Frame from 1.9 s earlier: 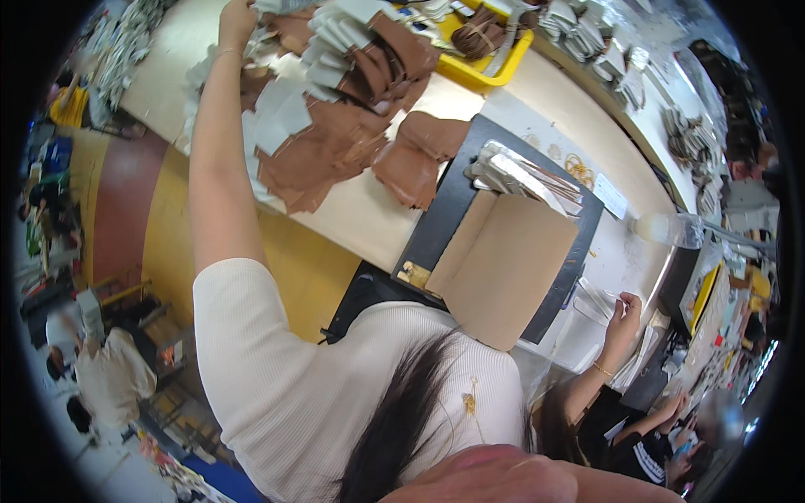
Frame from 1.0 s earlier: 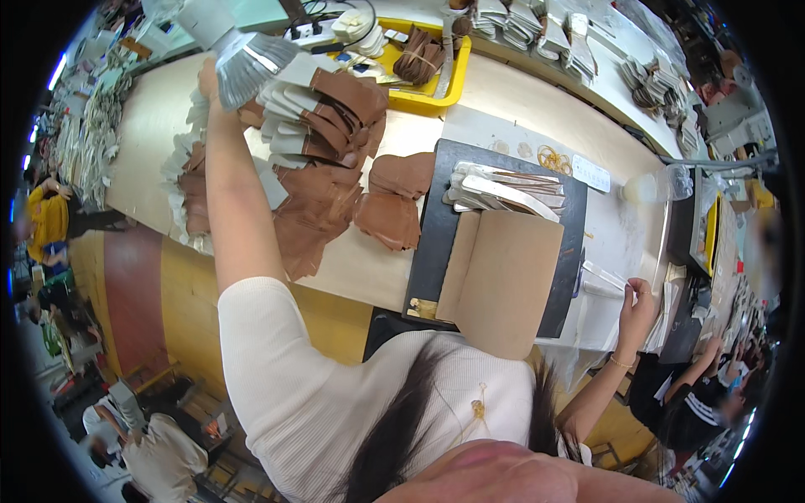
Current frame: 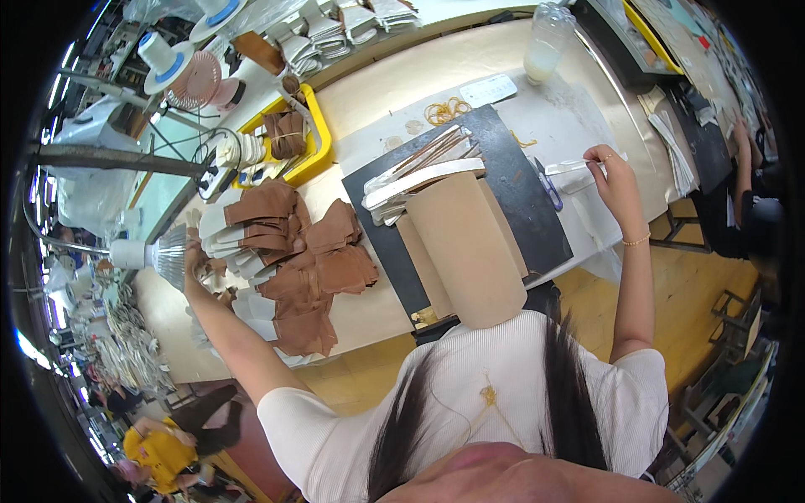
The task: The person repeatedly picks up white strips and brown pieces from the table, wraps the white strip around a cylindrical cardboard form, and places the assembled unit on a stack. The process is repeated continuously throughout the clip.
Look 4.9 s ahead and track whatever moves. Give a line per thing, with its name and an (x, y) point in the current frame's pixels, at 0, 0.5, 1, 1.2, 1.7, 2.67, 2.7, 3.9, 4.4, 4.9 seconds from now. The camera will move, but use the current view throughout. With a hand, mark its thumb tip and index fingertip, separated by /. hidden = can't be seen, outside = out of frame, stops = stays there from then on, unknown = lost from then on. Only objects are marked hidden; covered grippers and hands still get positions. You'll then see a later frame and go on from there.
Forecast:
white backing strip: (576, 163) (598, 149) (564, 136) (590, 149) (494, 196) (454, 261) (454, 261) (464, 254) stops
brown leather strap with pale tab: hidden hidden (447, 311) (484, 251) (467, 252) (451, 270) (451, 270) (459, 249) stops
left hand: (203, 249)/(205, 238) (154, 306)/(143, 296) (349, 349)/(355, 310) (456, 273)/(460, 237) (417, 271)/(419, 256) (419, 281)/(419, 263) (419, 280)/(419, 262) (422, 269)/(418, 256) (425, 271)/(416, 256) (429, 268)/(417, 258)
right hand: (593, 163)/(592, 157) (600, 153)/(599, 144) (568, 131)/(566, 121) (590, 144)/(588, 130) (510, 195)/(503, 189) (461, 253)/(468, 253) (461, 253)/(468, 253) (464, 247)/(485, 241) (464, 247)/(487, 239) (472, 251)/(493, 240)

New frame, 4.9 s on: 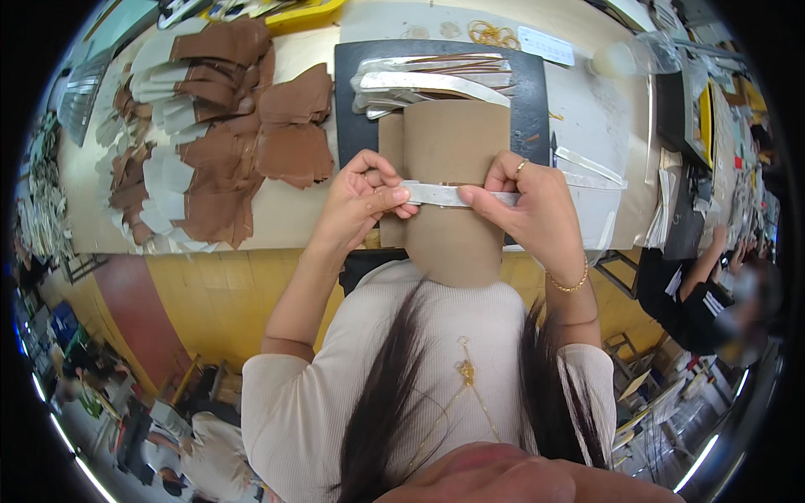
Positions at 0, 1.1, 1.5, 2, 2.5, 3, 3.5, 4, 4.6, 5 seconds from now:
white backing strip: (458, 196) (431, 193) (416, 190) (427, 170) (430, 181) (459, 180) (444, 60) (440, 77) stops
brown leather strap with pale tab: (449, 186) (432, 185) (418, 183) (428, 163) (431, 173) (457, 188) (445, 65) (439, 84) stops
white backing strip: (591, 165) (591, 165) (591, 165) (591, 165) (591, 165) (591, 165) (591, 165) (580, 160) (573, 156) (624, 169)
left hand: (401, 189)/(390, 170) (376, 185)/(368, 164) (374, 182)/(366, 159) (354, 193)/(343, 166) (378, 189)/(362, 159) (362, 181)/(352, 150) (346, 66)/(342, 51) (322, 86)/(313, 66) (106, 229)/(103, 227) (112, 205)/(105, 205)
right hand: (469, 196)/(496, 195) (497, 193)/(497, 181) (477, 192)/(479, 187) (394, 277)/(399, 199) (494, 266)/(494, 182) (586, 208)/(555, 162) (524, 82)/(519, 67) (583, 167)/(584, 146) (587, 167)/(590, 159) (626, 161)/(631, 163)

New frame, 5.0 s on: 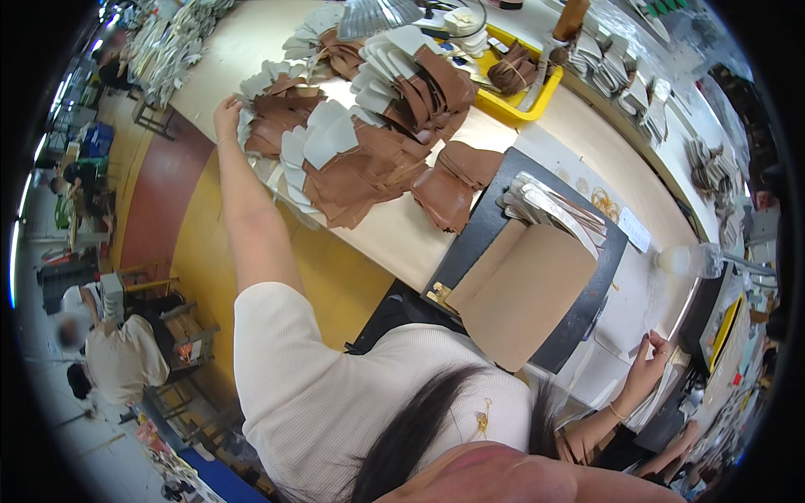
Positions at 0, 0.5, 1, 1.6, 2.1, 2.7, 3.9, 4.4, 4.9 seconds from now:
white backing strip: (643, 345) (642, 332) (646, 305) (652, 316) (643, 305) (546, 309) (538, 304) (538, 303) (541, 314)
brown leather strap with pale tab: hidden hidden (257, 110) (256, 78) (555, 349) (535, 296) (533, 296) (528, 296) (522, 300)
left hand: (241, 102)/(234, 96) (237, 86)/(234, 87) (235, 83)/(237, 90) (223, 59)/(230, 60) (512, 293)/(516, 271) (498, 259)/(506, 261) (496, 273)/(502, 262) (495, 274)/(496, 259) (480, 266)/(478, 246)
right hand: (647, 339)/(650, 342) (639, 325)/(640, 328) (643, 318)/(651, 304) (650, 317)/(653, 310) (637, 316)/(634, 309) (551, 312)/(552, 314) (540, 313)/(549, 317) (543, 307)/(554, 318) (560, 337)/(568, 345)

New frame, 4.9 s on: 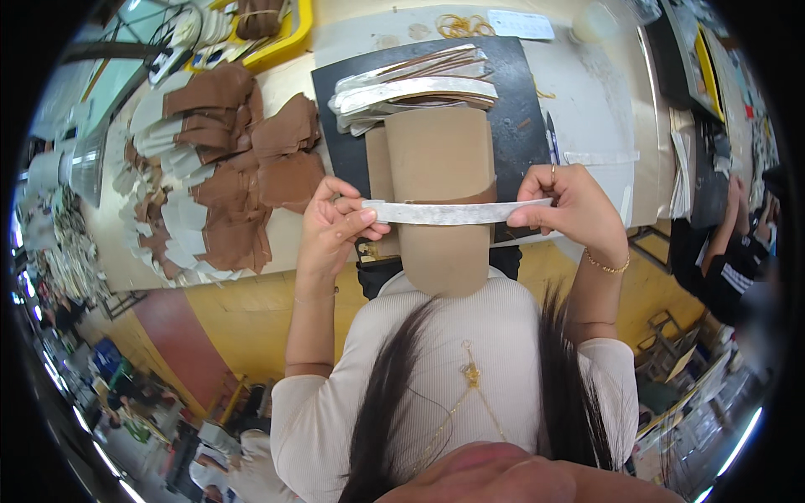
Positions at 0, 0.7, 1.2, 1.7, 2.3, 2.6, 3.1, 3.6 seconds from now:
white backing strip: (458, 214) (459, 216) (446, 215) (431, 216) (447, 198) (472, 187) (435, 202) (448, 178)
brown leather strap with pale tab: (443, 200) (433, 206) (433, 206) (430, 206) (445, 189) (468, 181) (433, 192) (448, 187)
left hand: (369, 210)/(354, 192) (367, 213)/(353, 191) (369, 213)/(354, 189) (369, 210)/(354, 188) (349, 223)/(334, 205) (369, 217)/(348, 196) (375, 214)/(359, 188) (345, 190)/(343, 171)
right hand: (505, 217)/(527, 213) (511, 204)/(528, 211) (498, 191)/(504, 195) (473, 185)/(487, 186) (411, 304)/(402, 242) (430, 290)/(409, 227) (492, 217)/(494, 161) (568, 162)/(559, 108)

